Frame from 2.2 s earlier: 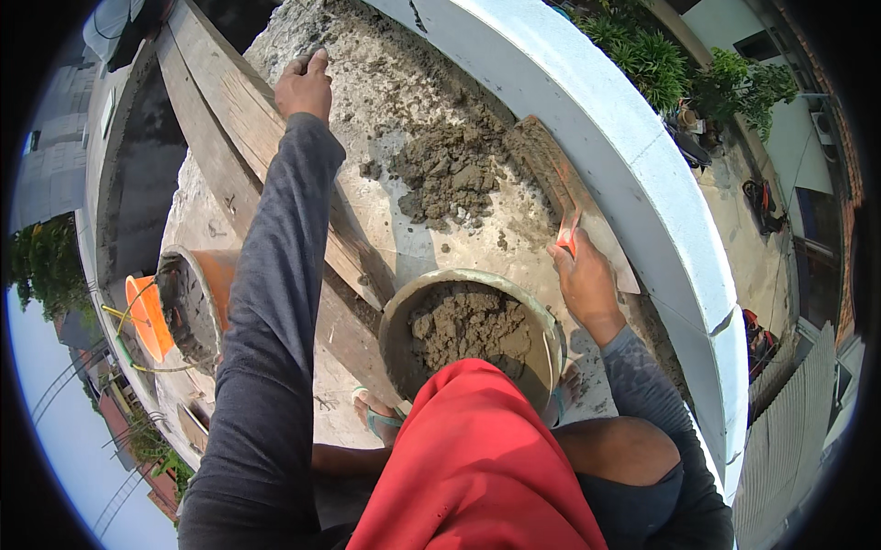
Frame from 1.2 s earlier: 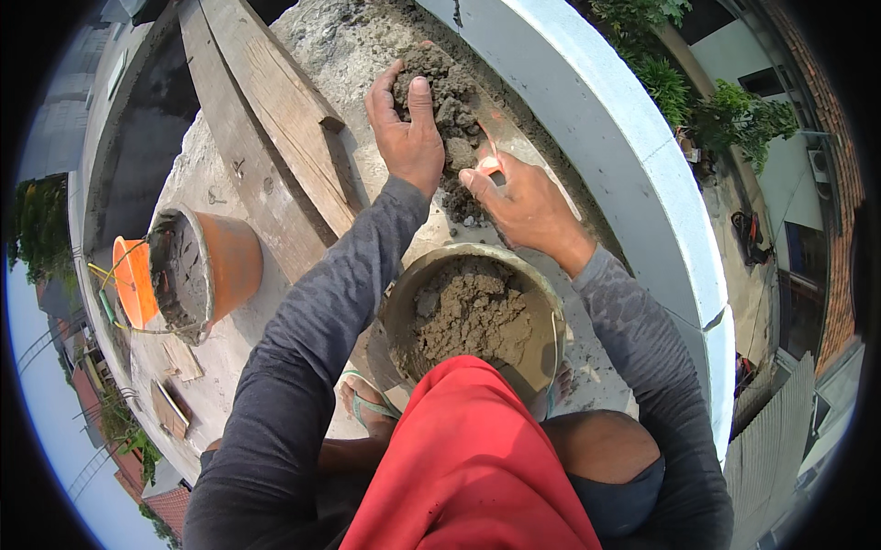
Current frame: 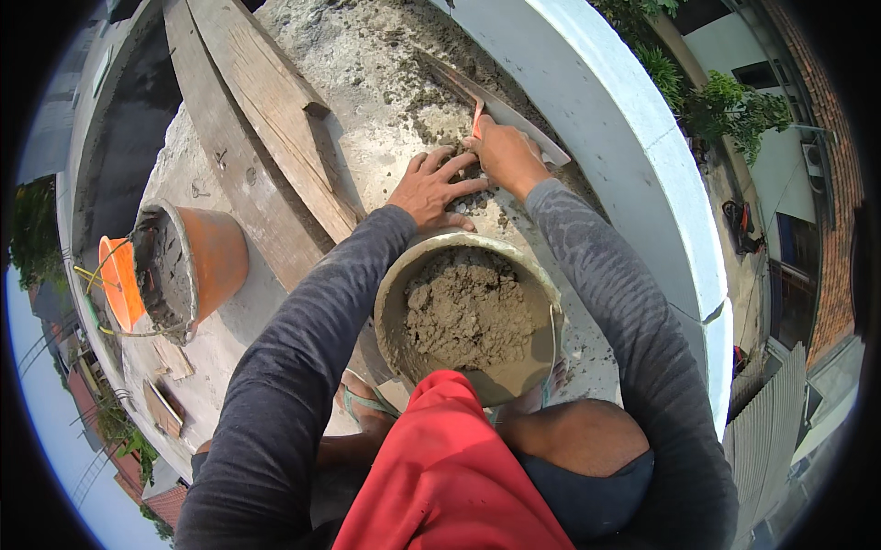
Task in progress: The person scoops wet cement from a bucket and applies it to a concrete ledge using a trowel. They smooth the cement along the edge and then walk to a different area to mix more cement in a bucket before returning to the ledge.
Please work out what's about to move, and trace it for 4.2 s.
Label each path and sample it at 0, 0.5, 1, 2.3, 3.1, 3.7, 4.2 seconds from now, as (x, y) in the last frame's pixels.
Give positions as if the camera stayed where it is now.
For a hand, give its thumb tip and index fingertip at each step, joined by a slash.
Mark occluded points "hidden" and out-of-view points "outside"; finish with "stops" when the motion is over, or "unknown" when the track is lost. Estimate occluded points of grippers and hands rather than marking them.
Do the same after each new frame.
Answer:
steel trowel with orange handle: (489, 107) (518, 148) (503, 125) (475, 166) (551, 293) (577, 306) (489, 375)
left hand: (465, 221)/(487, 180) (437, 189)/(404, 139) (417, 176)/(386, 114) (449, 182)/(415, 149) (425, 328)/(415, 287) (359, 381)/(348, 379) (385, 466)/(393, 449)
right hand: (469, 140)/(489, 134) (504, 182)/(518, 188) (487, 153)/(504, 153) (480, 212)/(489, 213) (563, 357)/(585, 335) (614, 346)/(594, 319) (498, 441)/(523, 392)

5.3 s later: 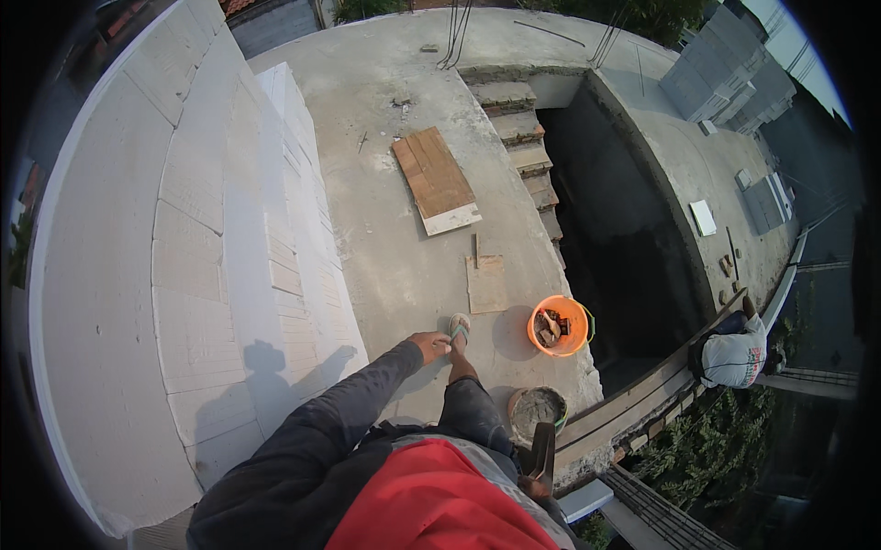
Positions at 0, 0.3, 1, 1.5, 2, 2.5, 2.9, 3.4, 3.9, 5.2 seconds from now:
steel trowel with orange handle: (542, 454) (542, 356) (505, 149) (430, 96) (429, 40) (422, 21) (416, 28) (436, 11) outside (573, 12)
dark bucket of mortar: (530, 461) (530, 381) (495, 191) (434, 124) (427, 60) (412, 40) (421, 30) (431, 20) (453, 1) (563, 14)
left hand: (448, 351)/(446, 341) (402, 347)/(400, 334) (323, 218)/(322, 222) (307, 96)/(307, 94) (297, 89)/(302, 93) (337, 4)/(337, 7) outside outside outside outside
right hand: (518, 478)/(515, 475) (523, 387)/(522, 389) (493, 165)/(503, 170) (417, 100)/(422, 108) (416, 42)/(421, 48) (404, 22)/(407, 30) (398, 24)/(401, 32) (422, 5)/(420, 13) outside (564, 3)/(561, 9)

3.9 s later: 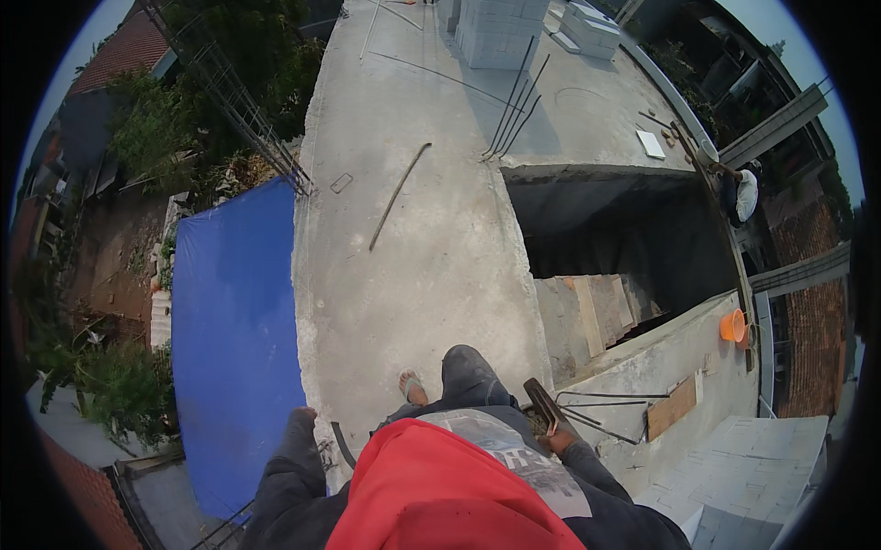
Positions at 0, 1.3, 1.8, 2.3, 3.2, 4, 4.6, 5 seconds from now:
steel trowel with orange handle: (548, 410) (531, 166) (497, 146) (500, 109) (554, 67) (619, 53) (617, 38) (599, 17)
dark bucket of mortar: (542, 426) (520, 171) (500, 149) (501, 109) hidden hidden (614, 38) (595, 17)
left hand: (319, 418)/(320, 411) (387, 102)/(383, 107) (492, 24)/(491, 28) (461, 44)/(457, 46) (551, 27)/(548, 31) (569, 32)/(565, 34) (572, 5)/(569, 7) (541, 7)/(540, 8)
right hand: (538, 443)/(540, 445) (515, 169)/(522, 183) (485, 143)/(484, 157) (477, 98)/(480, 109) (541, 60)/(539, 66) (617, 50)/(617, 55) (612, 36)/(615, 41) (597, 16)/(601, 21)

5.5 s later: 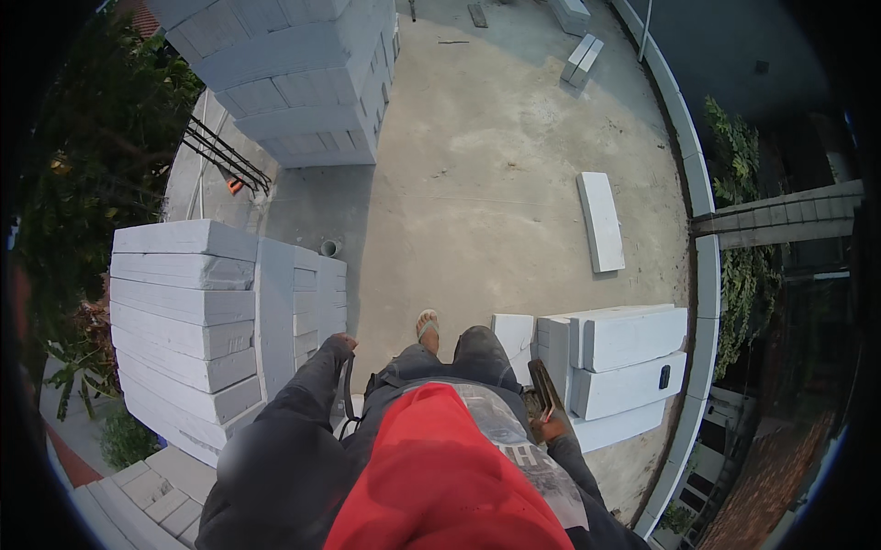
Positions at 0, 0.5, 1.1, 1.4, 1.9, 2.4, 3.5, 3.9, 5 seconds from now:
steel trowel with orange handle: (546, 395) (559, 260) (588, 98) (583, 60) (556, 23) outside (561, 8) (551, 16) (558, 6)
dark bucket of mortar: (534, 408) (560, 257) (562, 111) (566, 72) (547, 33) (550, 6) (535, 15) stops
left hand: (359, 342)/(357, 344) (436, 120)/(432, 122) (424, 85)/(421, 89) outside outside/(464, 1) outside outside outside outside
right hand: (531, 423)/(539, 418) (546, 282)/(555, 293) (568, 100)/(572, 114) (567, 60)/(571, 73) (547, 20)/(550, 29) outside/(549, 0) (557, 7)/(563, 10) (542, 14)/(542, 16) (556, 6)/(559, 8)

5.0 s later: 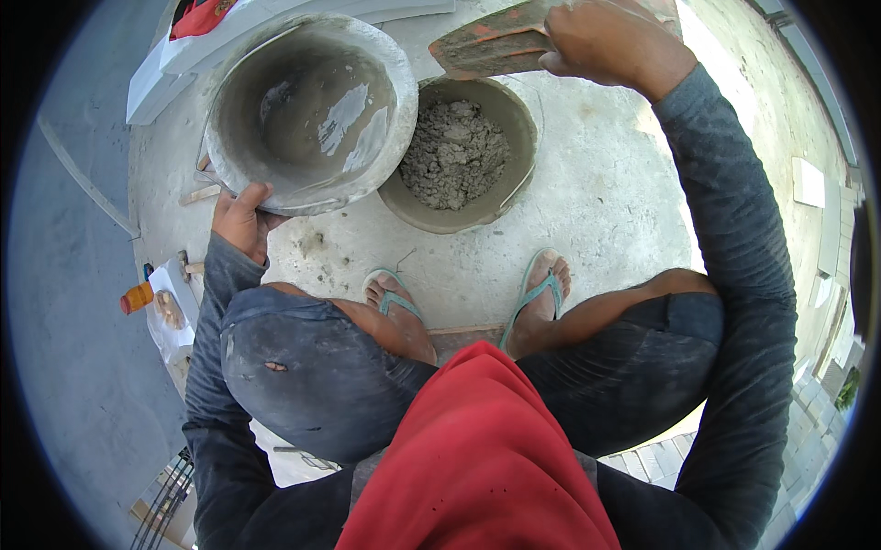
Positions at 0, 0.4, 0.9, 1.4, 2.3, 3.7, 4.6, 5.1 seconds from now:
steel trowel with orange handle: (544, 34) (549, 41) (544, 42) (542, 44) (461, 72) (428, 149) (504, 139) (432, 161)
cement-stained grey water bucket: (311, 114) (321, 109) (323, 111) (326, 110) (294, 141) (264, 146) stops
left hand: (264, 184)/(266, 169) (271, 179)/(266, 161) (273, 176)/(270, 160) (279, 175)/(270, 155) (283, 198)/(288, 192) (390, 138)/(395, 138) (398, 144)/(391, 154) (394, 151)/(384, 155)
right hand: (565, 52)/(578, 41) (575, 58)/(587, 49) (569, 59)/(578, 49) (564, 63)/(580, 53) (451, 120)/(460, 114) (434, 163)/(421, 155) (500, 142)/(498, 150) (440, 182)/(444, 177)

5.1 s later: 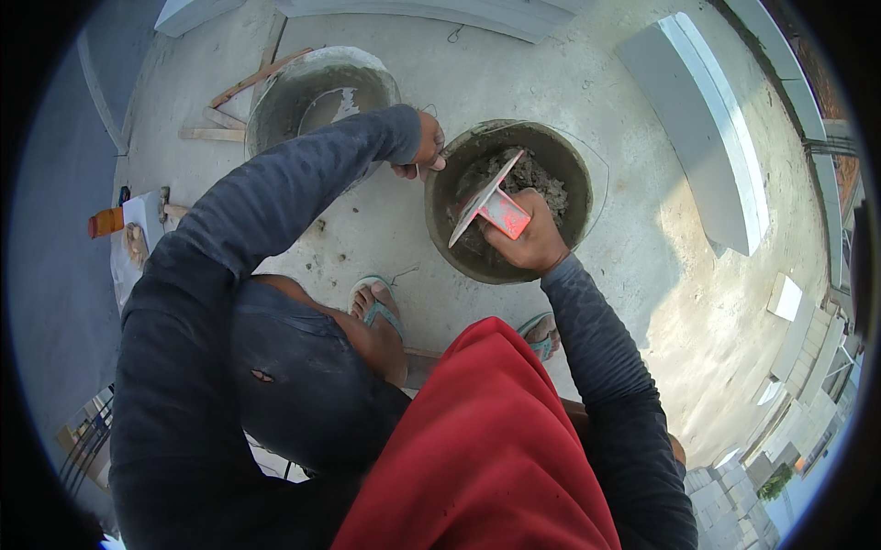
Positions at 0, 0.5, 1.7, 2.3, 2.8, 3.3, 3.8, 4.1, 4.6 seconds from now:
steel trowel with orange handle: (489, 201) (631, 169) (527, 195) (526, 192) (506, 184) (505, 155) (585, 143) (594, 147) (645, 164)
cement-stained grey water bucket: (322, 103) (322, 103) (322, 103) (322, 103) (322, 103) (321, 123) (317, 104) (350, 110) (384, 114)
left hand: (442, 167)/(429, 165) (527, 135)/(514, 118) (406, 207)/(408, 208) (407, 210)/(406, 212) (405, 208)/(407, 213) (300, 167)/(311, 168) (271, 170)/(265, 147) (284, 165)/(274, 140) (303, 162)/(292, 134)
right hand: (490, 226)/(494, 221) (668, 172)/(650, 207) (504, 216)/(505, 230) (524, 210)/(520, 217) (494, 198)/(492, 202) (503, 166)/(507, 192) (597, 148)/(599, 175) (597, 150)/(601, 179) (686, 173)/(672, 216)

